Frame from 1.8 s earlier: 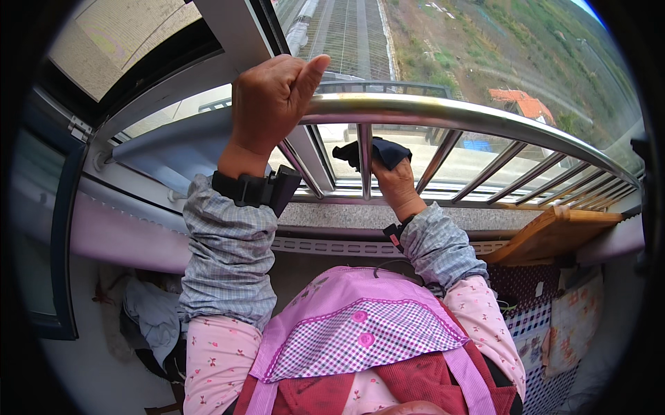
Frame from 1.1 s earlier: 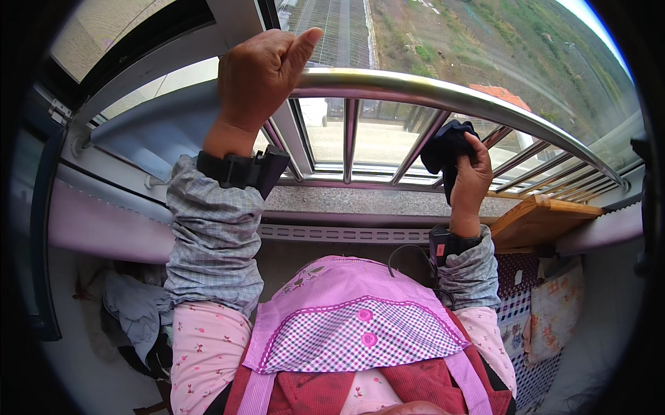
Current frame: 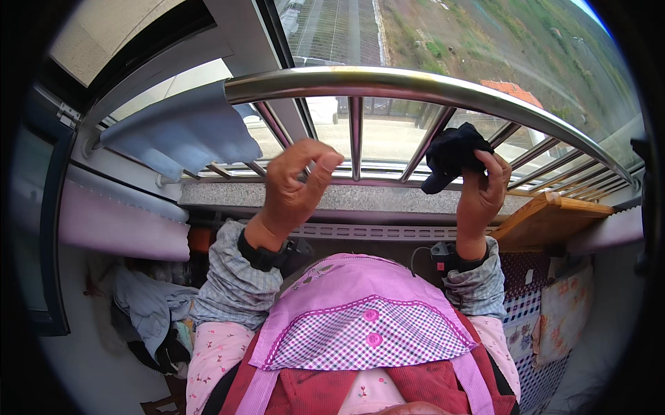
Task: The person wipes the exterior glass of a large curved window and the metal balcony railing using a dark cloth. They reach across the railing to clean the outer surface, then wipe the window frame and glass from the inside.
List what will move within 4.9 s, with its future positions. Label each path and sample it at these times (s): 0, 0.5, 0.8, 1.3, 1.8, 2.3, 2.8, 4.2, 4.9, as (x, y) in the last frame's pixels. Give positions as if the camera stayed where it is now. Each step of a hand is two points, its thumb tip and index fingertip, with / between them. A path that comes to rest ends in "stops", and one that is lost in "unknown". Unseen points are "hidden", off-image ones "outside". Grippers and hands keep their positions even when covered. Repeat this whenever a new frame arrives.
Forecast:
dark navy cleaning cloth: (454, 155) (316, 179) (329, 153) (369, 145) (355, 155) (357, 125) (333, 127) (357, 137) (353, 162)
left hand: (333, 155)/(338, 148) (305, 170)/(320, 166) (326, 144)/(332, 150) (354, 133)/(363, 139) (348, 137)/(352, 146) (305, 107)/(336, 103) (322, 115)/(332, 123) (343, 124)/(356, 125) (356, 153)/(359, 155)
right hand: (459, 167)/(469, 151) (521, 134)/(524, 119) (546, 81)/(546, 70) (544, 84)/(542, 73) (542, 84)/(538, 72) (546, 88)/(541, 76) stops

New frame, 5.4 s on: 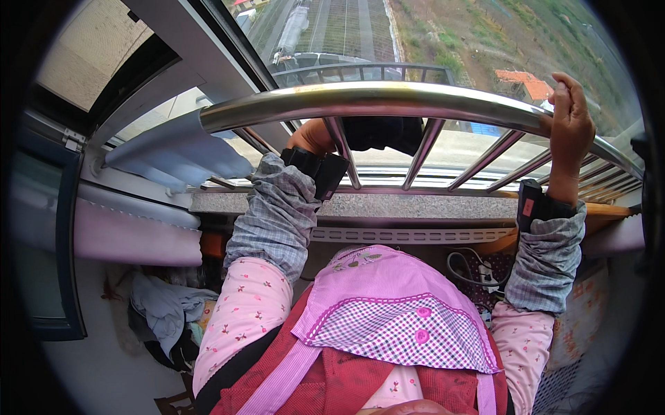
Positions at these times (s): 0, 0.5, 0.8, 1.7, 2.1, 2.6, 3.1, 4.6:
dark navy cleaning cloth: (379, 133) (363, 163) (334, 174) (404, 222) (470, 160) (524, 111) (536, 132) hidden
left hand: (362, 112)/(383, 113) (345, 167)/(352, 157) (324, 160)/(334, 167) (388, 232)/(404, 210) (306, 62)/(292, 69) (324, 55)/(293, 85) (318, 57)/(291, 82) (312, 60)/(299, 78)
right hand: (560, 86)/(554, 71) (562, 87)/(555, 74) (559, 87)/(552, 75) (415, 217)/(406, 196) (499, 166)/(505, 150) (500, 112)/(517, 93) (548, 122)/(550, 106) unknown

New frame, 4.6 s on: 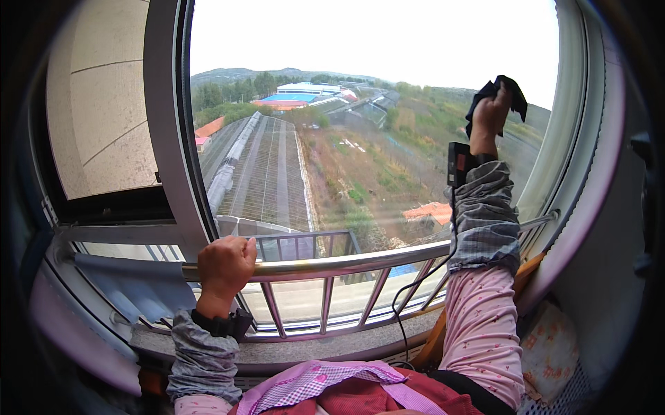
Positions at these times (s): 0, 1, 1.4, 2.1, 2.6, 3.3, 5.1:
dark navy cleaning cloth: (499, 99) (474, 14) (235, 27) outside outside (224, 7) (286, 27)
left hand: (251, 240)/(242, 251) (258, 240)/(248, 253) (258, 240)/(247, 252) (265, 241)/(251, 254) (264, 242)/(250, 255) (261, 240)/(248, 254) (253, 241)/(244, 258)
right hand: (484, 84)/(493, 74) (460, 11)/outside (235, 46)/(215, 33) outside outside (217, 21)/(198, 12) (262, 31)/(253, 11)

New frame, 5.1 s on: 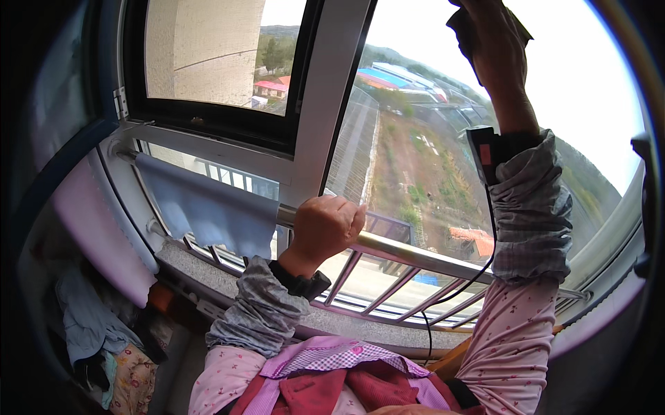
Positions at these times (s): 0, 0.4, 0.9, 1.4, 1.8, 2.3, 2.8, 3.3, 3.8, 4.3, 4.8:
dark navy cleaning cloth: (480, 29) (426, 181) (558, 145) (597, 101) (606, 90) outside (613, 69) outside outside (594, 56) (392, 108)
right hand: (456, 19)/outside (438, 201)/(425, 186) (538, 149)/(550, 131) (587, 104)/(598, 91) (597, 76)/(603, 70) unknown

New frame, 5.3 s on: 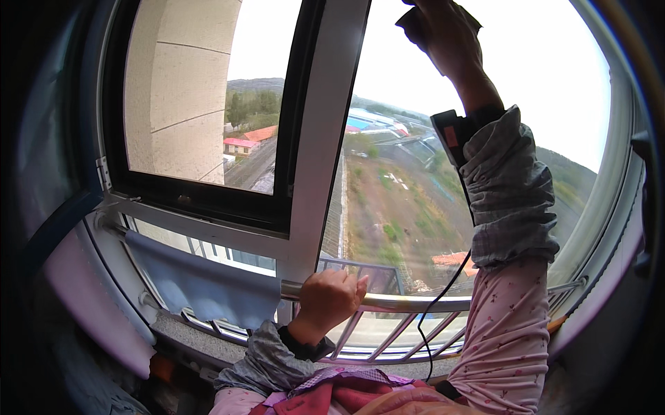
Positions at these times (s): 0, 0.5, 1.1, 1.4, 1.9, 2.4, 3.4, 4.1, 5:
dark navy cleaning cloth: (433, 23) (485, 99) (570, 228) (565, 194) (507, 164) (575, 169) (581, 102) (594, 116) (587, 103)
left hand: (364, 279)/(346, 290) (349, 268)/(334, 279) (419, 272)/(397, 285) (421, 271)/(398, 285) (420, 273)/(396, 286) (424, 276)/(403, 287) (410, 276)/(392, 287) (411, 275)/(396, 287) (400, 274)/(386, 286)
right hand: (401, 15)/outside (482, 102)/(477, 82) (569, 223)/(575, 215) (556, 192)/(564, 181) (508, 179)/(505, 164) (570, 162)/(577, 153) (573, 100)/(579, 88) (586, 113)/(589, 106) (581, 98)/(585, 86)

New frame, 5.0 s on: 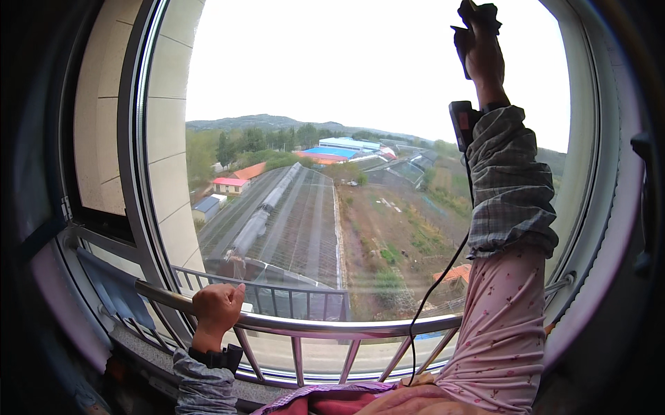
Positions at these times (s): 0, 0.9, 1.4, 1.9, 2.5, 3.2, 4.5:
dark navy cleaning cloth: (475, 31) (521, 125) (470, 115) (558, 117) (555, 101) (560, 217) (550, 166)
left hand: (243, 288)/(232, 299) (237, 285)/(226, 297) (361, 320)/(341, 325) (351, 322)/(326, 330) (350, 326)/(328, 334) (353, 320)/(329, 331) (339, 321)/(318, 331)
right hand: (462, 28)/(463, 10) (512, 135)/(516, 117) (468, 128)/(463, 109) (555, 115)/(556, 103) (546, 97)/(547, 82) (559, 209)/(562, 202) (561, 155)/(567, 141)

